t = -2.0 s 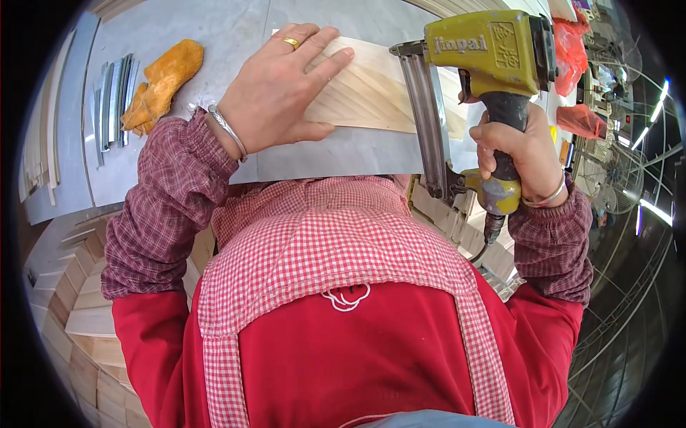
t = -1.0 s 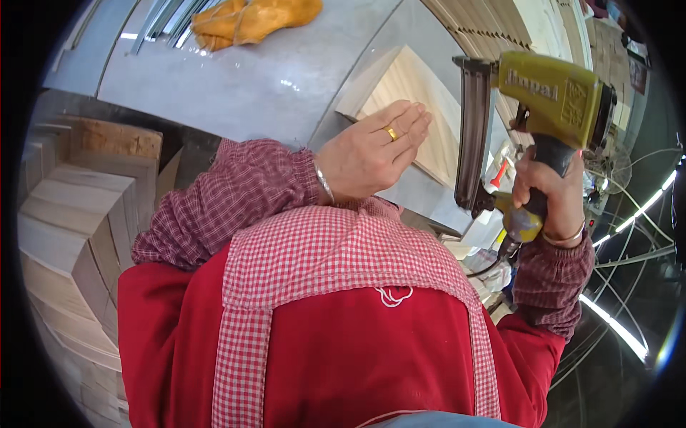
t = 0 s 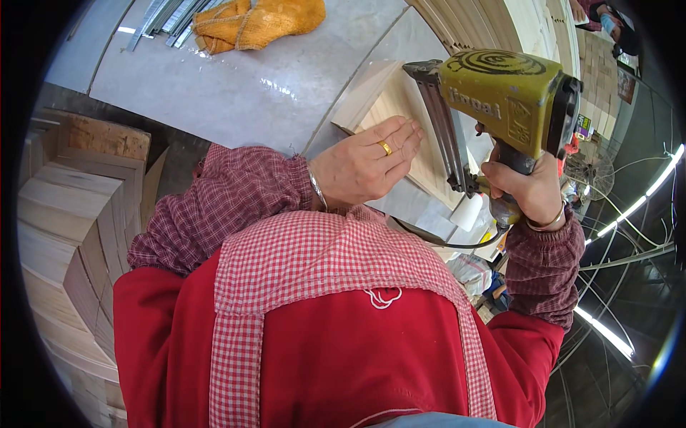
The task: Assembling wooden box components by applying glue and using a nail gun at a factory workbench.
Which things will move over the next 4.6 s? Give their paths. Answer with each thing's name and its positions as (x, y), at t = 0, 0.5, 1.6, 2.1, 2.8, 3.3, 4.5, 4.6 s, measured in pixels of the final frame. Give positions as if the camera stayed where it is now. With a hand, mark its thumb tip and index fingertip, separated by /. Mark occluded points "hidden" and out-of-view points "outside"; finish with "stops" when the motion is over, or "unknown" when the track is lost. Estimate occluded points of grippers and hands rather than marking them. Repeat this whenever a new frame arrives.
yellow-green pneumatic nail gun: (509, 120) (494, 123) (471, 145) (536, 123) (576, 140) (576, 162) (556, 159) (555, 161)
light wooden box with curved side: (405, 126) (401, 123) (401, 102) (413, 102) stops
left hand: (399, 160)/(415, 144) (397, 159)/(408, 148) (384, 172)/(392, 166) (437, 168)/(449, 151) (465, 161)/(477, 147) outside (526, 111)/(517, 109) (516, 111)/(509, 108)
right hand: (489, 173)/(492, 147) (481, 188)/(483, 153) (474, 188)/(462, 174) (509, 183)/(502, 155) (549, 155)/(547, 163) (557, 169)/(558, 176) (539, 164)/(539, 165) (538, 165)/(538, 165)

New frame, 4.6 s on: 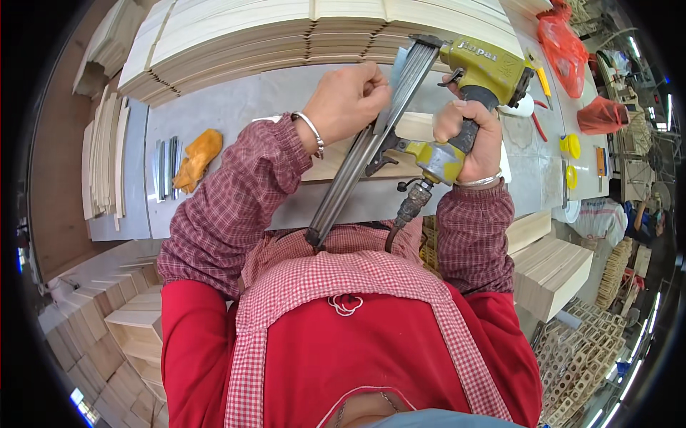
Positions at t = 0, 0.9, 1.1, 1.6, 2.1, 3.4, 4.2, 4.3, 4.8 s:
yellow-green pneumatic nail gun: (477, 83) (497, 96) (498, 97) (488, 102) (363, 116) (193, 167) (211, 190) (201, 198) (291, 131)
light wooden box with curved side: (359, 148) (359, 148) (359, 148) (359, 148) (359, 148) (354, 143) (338, 133) (337, 133) (353, 137)
strip of silver nails: (394, 77) (417, 70) (417, 75) (414, 86) (397, 79) hidden hidden hidden hidden
left hand: (383, 88)/(379, 90) (405, 84)/(387, 82) (408, 82)/(392, 92) (382, 85)/(377, 93) (355, 136)/(357, 136) (319, 196)/(318, 178) (321, 212)/(316, 193) (321, 211)/(316, 195) (313, 193)/(312, 185)
right hand: (461, 107)/(461, 107) (461, 115)/(461, 115) (465, 116)/(466, 120) (478, 117)/(479, 121) (471, 107)/(463, 99) (357, 158)/(348, 122) (386, 172)/(330, 170) (377, 169)/(320, 173) (448, 155)/(446, 135)

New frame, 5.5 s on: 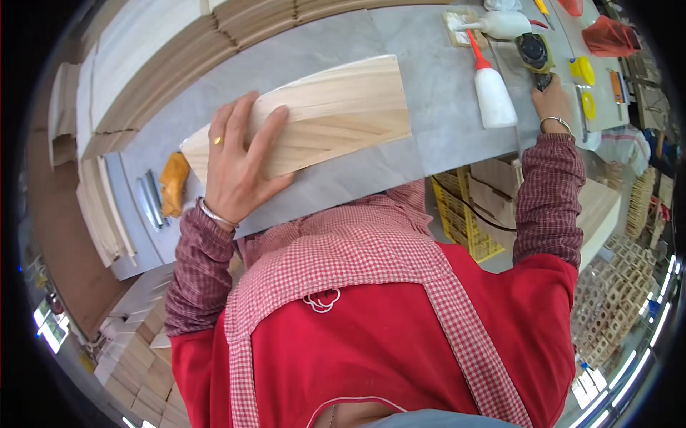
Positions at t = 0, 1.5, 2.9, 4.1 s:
light wooden box with curved side: (305, 120) (211, 396) (182, 377) (182, 377)
left hand: (286, 169)/(283, 109) (215, 415)/(209, 406) (181, 410)/(174, 407) (67, 111)/(89, 96)
right hand: (536, 89)/(548, 81) (219, 306)/(188, 301) (368, 90)/(354, 80) outside

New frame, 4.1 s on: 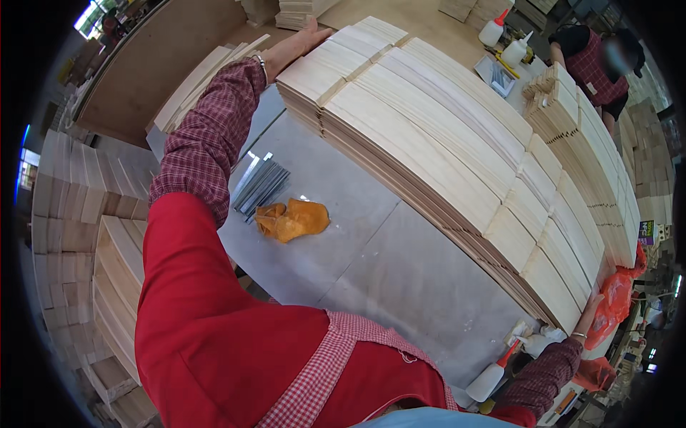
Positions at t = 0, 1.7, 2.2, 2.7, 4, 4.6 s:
white glue bottle with white nozzle: (538, 345) (538, 345) (538, 345) (532, 328) (552, 282) (522, 36)
left hand: (321, 18)/(336, 33) (295, 20)/(302, 21) (297, 138)/(310, 120) (373, 286)/(390, 269) (541, 300)/(546, 262) (507, 103)/(494, 87)
right hand: (601, 294)/(592, 283) (576, 348)/(574, 339) (514, 363)/(524, 354) (539, 345)/(544, 322) (566, 310)/(562, 263) (552, 20)/(540, 28)

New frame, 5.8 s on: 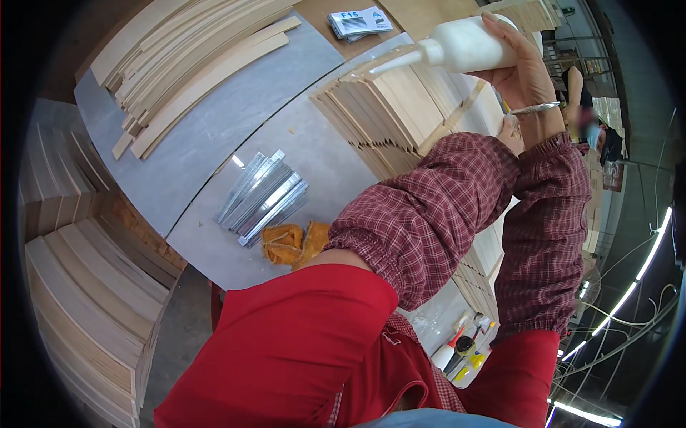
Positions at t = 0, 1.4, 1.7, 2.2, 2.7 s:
white glue bottle with white nozzle: (472, 45) (501, 32) (496, 33) (505, 32) (511, 31)
left hand: (531, 140)/(529, 129) (521, 155)/(520, 143) (516, 156)/(516, 144) (513, 158)/(516, 146) unknown
right hand: (484, 17)/(470, 16) (509, 19)/(508, 9) (504, 20)/(504, 8) (509, 20)/(512, 11) (517, 20)/(523, 15)

